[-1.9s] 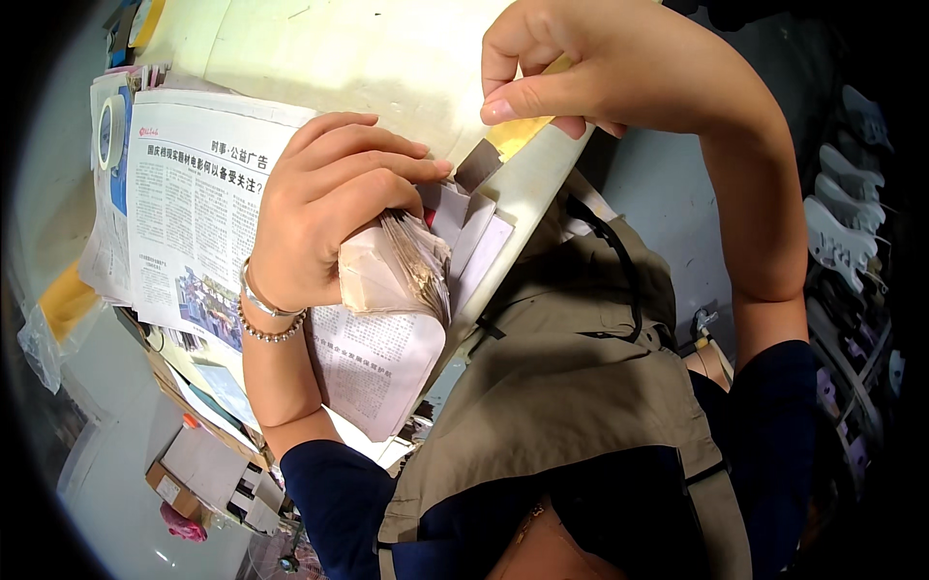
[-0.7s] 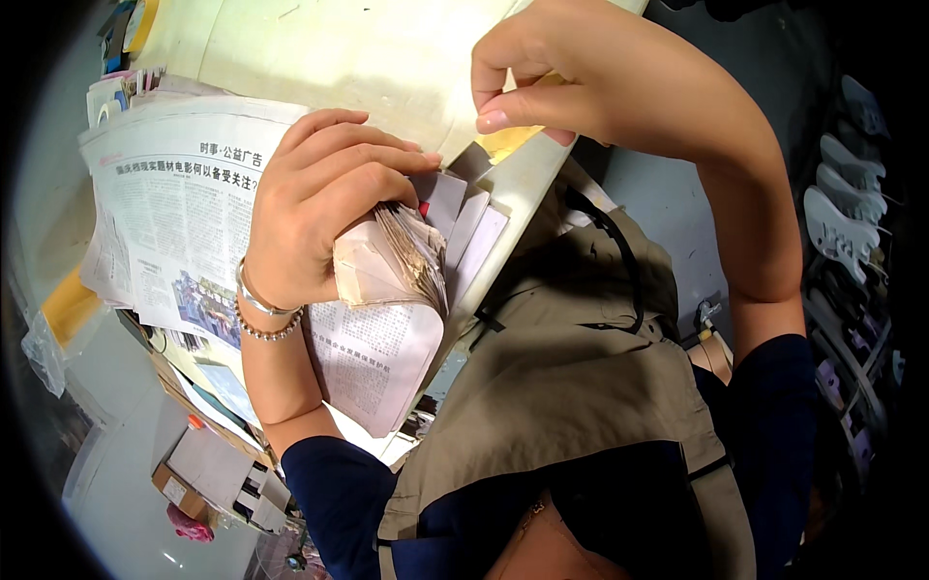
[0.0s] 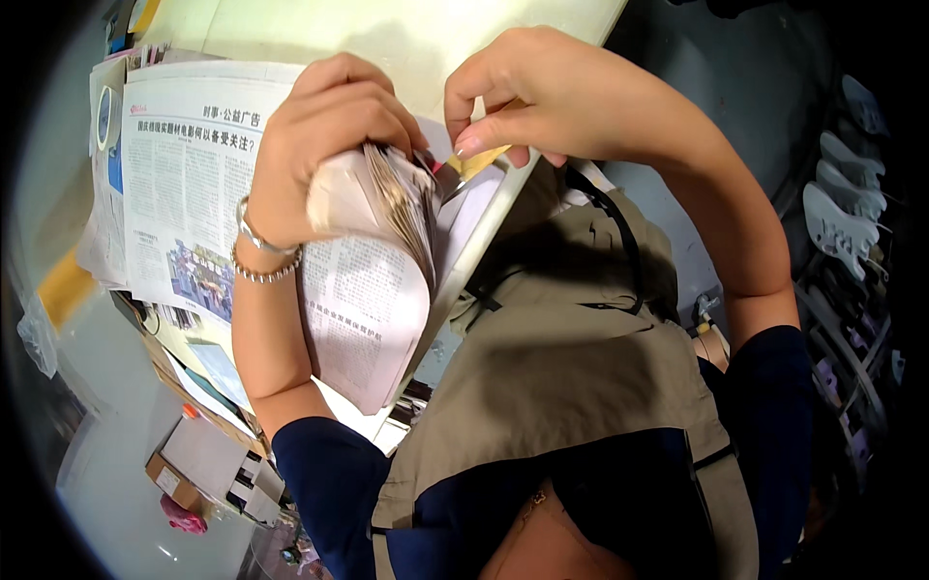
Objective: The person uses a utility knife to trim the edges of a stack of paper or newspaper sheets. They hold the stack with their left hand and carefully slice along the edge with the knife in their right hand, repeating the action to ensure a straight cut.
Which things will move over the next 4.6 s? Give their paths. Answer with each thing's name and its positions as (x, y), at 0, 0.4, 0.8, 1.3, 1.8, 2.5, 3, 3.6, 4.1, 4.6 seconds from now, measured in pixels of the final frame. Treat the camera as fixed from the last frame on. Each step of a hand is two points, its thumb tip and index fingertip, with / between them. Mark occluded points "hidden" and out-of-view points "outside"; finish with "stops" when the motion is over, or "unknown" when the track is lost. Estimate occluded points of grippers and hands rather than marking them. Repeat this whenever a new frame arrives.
yellow utility knife: (480, 158) (410, 322) (407, 396) (572, 130) (543, 143) (542, 132) (539, 143) (545, 141) stops
stack of newspaper sheets: (322, 254) (313, 284) (311, 280) (320, 257) (317, 247) (315, 238) (325, 240) stops
left hand: (409, 192)/(387, 147) (327, 127)/(331, 130) (345, 145)/(322, 141) (390, 226)/(368, 136) (389, 197)/(361, 167) (385, 204)/(362, 173) (402, 194)/(379, 161) (397, 198)/(375, 169) (396, 204)/(372, 166) (394, 209)/(377, 167)
right hand: (462, 146)/(478, 146) (418, 328)/(428, 313) (414, 393)/(419, 374) (580, 117)/(576, 118) (558, 138)/(557, 133) (558, 124)/(556, 124) (557, 135)/(556, 135) (567, 133)/(562, 129) (570, 138)/(565, 129) (573, 137)/(572, 132)

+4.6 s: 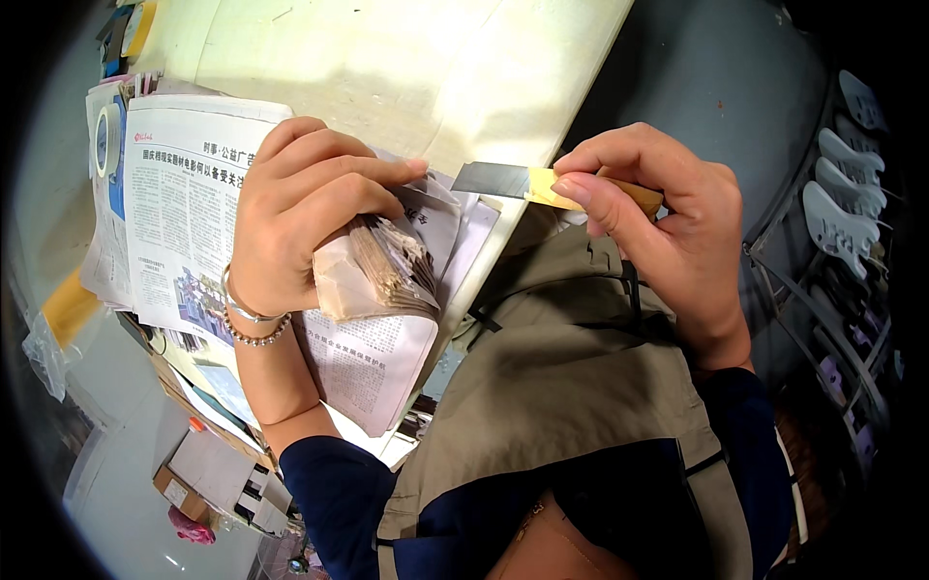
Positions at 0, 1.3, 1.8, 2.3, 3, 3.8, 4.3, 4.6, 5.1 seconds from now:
yellow utility knife: (544, 187) (509, 120) (500, 164) (433, 354) (534, 295) (548, 188) (545, 192) (540, 194) (544, 171)
stack of newspaper sheets: (327, 283) (330, 295) (335, 297) (326, 321) (334, 299) (335, 296) (325, 287) (322, 284) (321, 280)
left hand: (393, 249)/(375, 211) (407, 226)/(405, 188) (412, 272)/(396, 176) (373, 154)/(344, 163) (417, 219)/(372, 184) (403, 241)/(391, 187) (394, 246)/(373, 213) stops
right hand: (567, 180)/(566, 174) (486, 105)/(511, 102) (481, 158)/(491, 145) (428, 353)/(436, 338) (540, 286)/(536, 279) (559, 181)/(558, 174) (561, 188)/(556, 180) (558, 188)/(553, 181) (559, 167)/(558, 162)

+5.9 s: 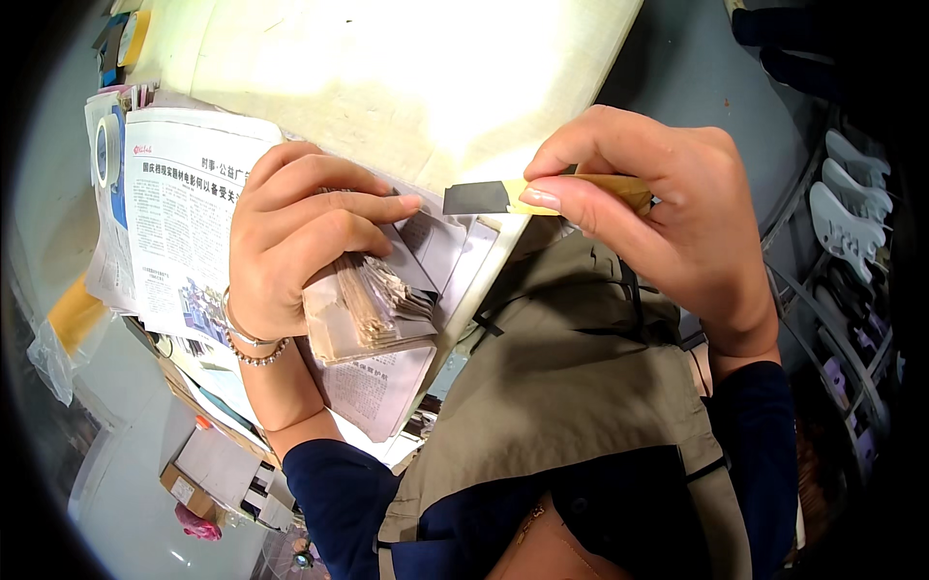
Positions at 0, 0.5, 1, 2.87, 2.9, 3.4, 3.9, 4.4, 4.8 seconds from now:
yellow utility knife: (525, 199) (532, 180) (537, 181) (517, 204) (518, 199) (523, 172) (497, 176) (449, 307) (476, 320)
stack of newspaper sheets: (319, 297) (343, 291) (338, 293) (339, 301) (339, 302) (351, 294) (337, 317) (338, 340) (327, 334)
left hand: (391, 281)/(366, 245) (399, 268)/(381, 226) (399, 267)/(377, 229) (398, 269)/(379, 231) (398, 268)/(379, 230) (410, 259)/(386, 223) (417, 267)/(391, 213) (391, 325)/(370, 185) (306, 203)/(305, 193)
right hand: (553, 185)/(553, 176) (552, 169)/(555, 167) (554, 166)/(557, 166) (532, 181)/(542, 172) (532, 178)/(544, 169) (502, 151)/(520, 141) (483, 168)/(489, 159) (449, 304)/(462, 286) (406, 400)/(414, 386)

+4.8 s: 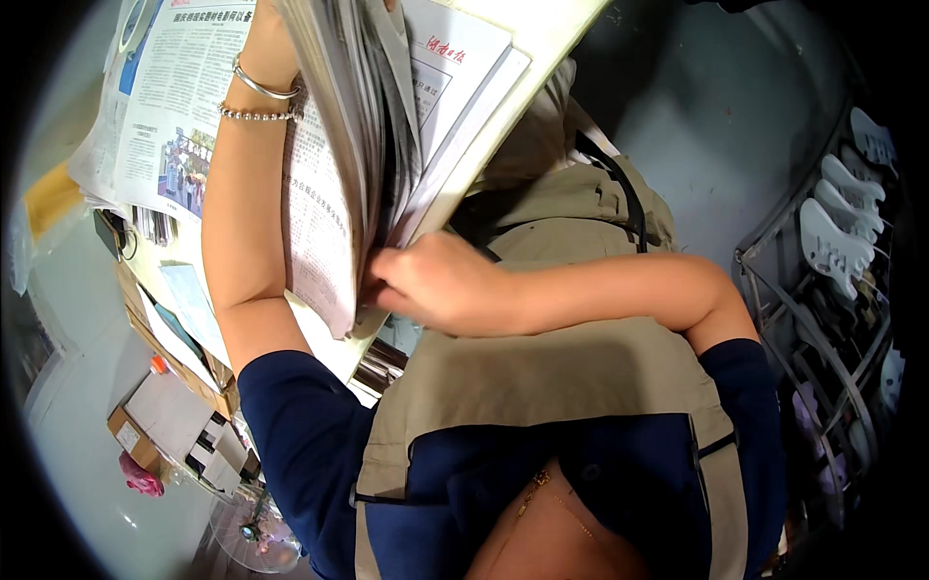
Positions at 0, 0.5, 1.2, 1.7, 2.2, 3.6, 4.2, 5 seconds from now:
yellow utility knife: (491, 164) (525, 189) (584, 56) (576, 58) (570, 40) (565, 41) (557, 18) (494, 100)
stack of newspaper sheets: (322, 145) (338, 125) (349, 102) (337, 98) (332, 93) (331, 89) (337, 101) (328, 104)
left hand: outside (425, 51)/(410, 28) (429, 70)/(405, 42) (430, 74)/(410, 42) (422, 80)/(412, 46) (410, 89)/(410, 50) (422, 80)/(421, 47) (420, 18)/(385, 28)
right hand: (383, 293)/(394, 278) (531, 183)/(530, 183) (591, 51)/(594, 58) (585, 54)/(589, 59) (589, 41)/(589, 33) (586, 46)/(584, 37) (560, 11)/(571, 12) (486, 99)/(496, 98)

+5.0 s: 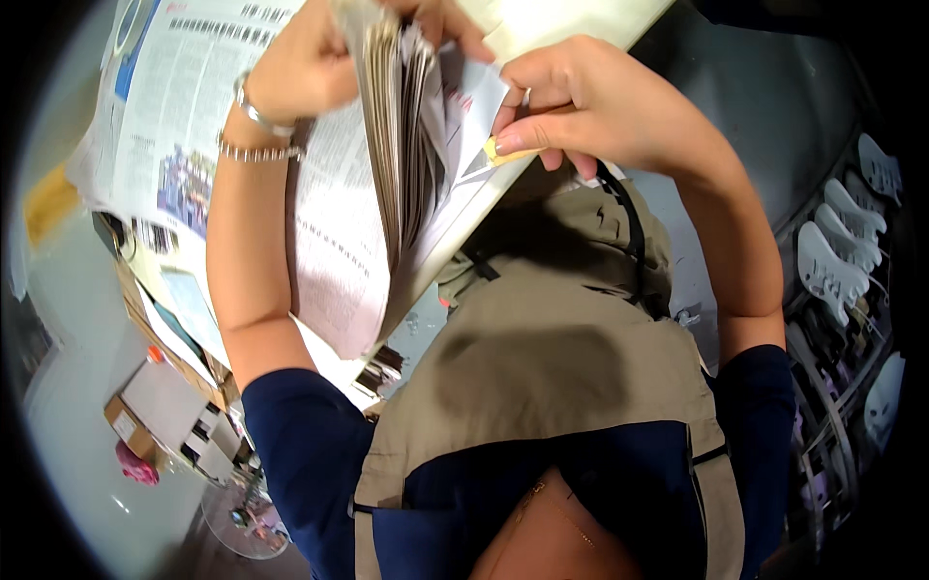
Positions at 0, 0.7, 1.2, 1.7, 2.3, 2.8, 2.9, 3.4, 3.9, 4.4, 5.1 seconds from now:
yellow utility knife: (502, 152) (426, 329) (609, 111) (601, 115) (588, 121) (572, 127) (570, 128) (568, 104) (555, 113) (555, 113) (564, 109)
stack of newspaper sheets: (327, 167) (323, 204) (340, 169) (349, 157) (340, 155) (328, 144) (325, 140) (323, 143) (328, 156) (328, 154) (334, 152)
left hand: (426, 73)/(385, 69) (432, 51)/(425, 57) (421, 126)/(387, 77) (442, 133)/(398, 87) (426, 110)/(389, 91) (435, 97)/(386, 92) (434, 100)/(388, 92) (434, 113)/(416, 85) (407, 156)/(385, 95) (404, 155)/(390, 93) (413, 152)/(398, 91)
right hand: (494, 154)/(504, 147) (434, 327)/(441, 320) (624, 105)/(623, 107) (614, 110)/(614, 108) (601, 119)/(601, 115) (585, 127)/(590, 122) (587, 126)/(588, 118) (584, 101)/(586, 99) (565, 114)/(574, 104) (566, 113)/(573, 105) (579, 103)/(583, 97)

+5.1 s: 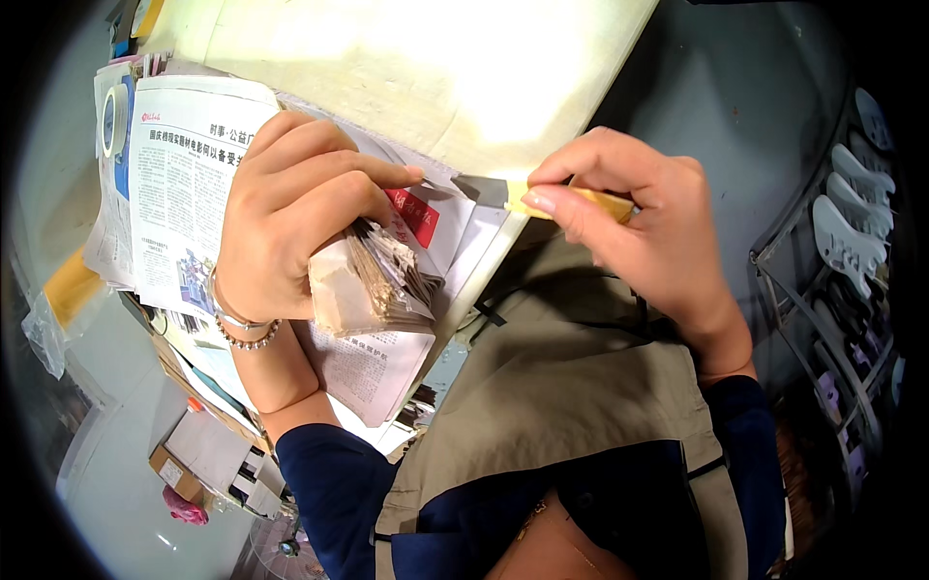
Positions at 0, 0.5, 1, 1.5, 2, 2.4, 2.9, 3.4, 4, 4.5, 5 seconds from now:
yellow utility knife: (525, 200) (528, 151) (499, 163) (468, 261) (392, 412) (585, 236) (569, 209) (563, 207) (526, 80) stops
stack of newspaper sheets: (324, 280) (334, 278) (333, 273) (310, 290) (312, 318) (338, 309) (362, 313) (362, 301) (271, 317) (272, 243) (281, 210)
left hand: (392, 264)/(366, 215) (398, 254)/(371, 210) (402, 231)/(379, 199) (266, 169)/(298, 161) (316, 156)/(338, 145) (378, 245)/(394, 134) (441, 246)/(488, 138) (438, 280)/(445, 163) (323, 266)/(395, 92) (468, 262)/(362, 241) (464, 188)/(387, 177)
right hand: (539, 192)/(544, 182) (515, 132)/(533, 128) (475, 161)/(493, 152) (458, 267)/(462, 259) (397, 410)/(405, 396) (587, 246)/(585, 237) (579, 208)/(578, 204) (579, 201)/(574, 198) (408, 329)/(394, 232) (422, 155)/(404, 130) (423, 137)/(397, 156)

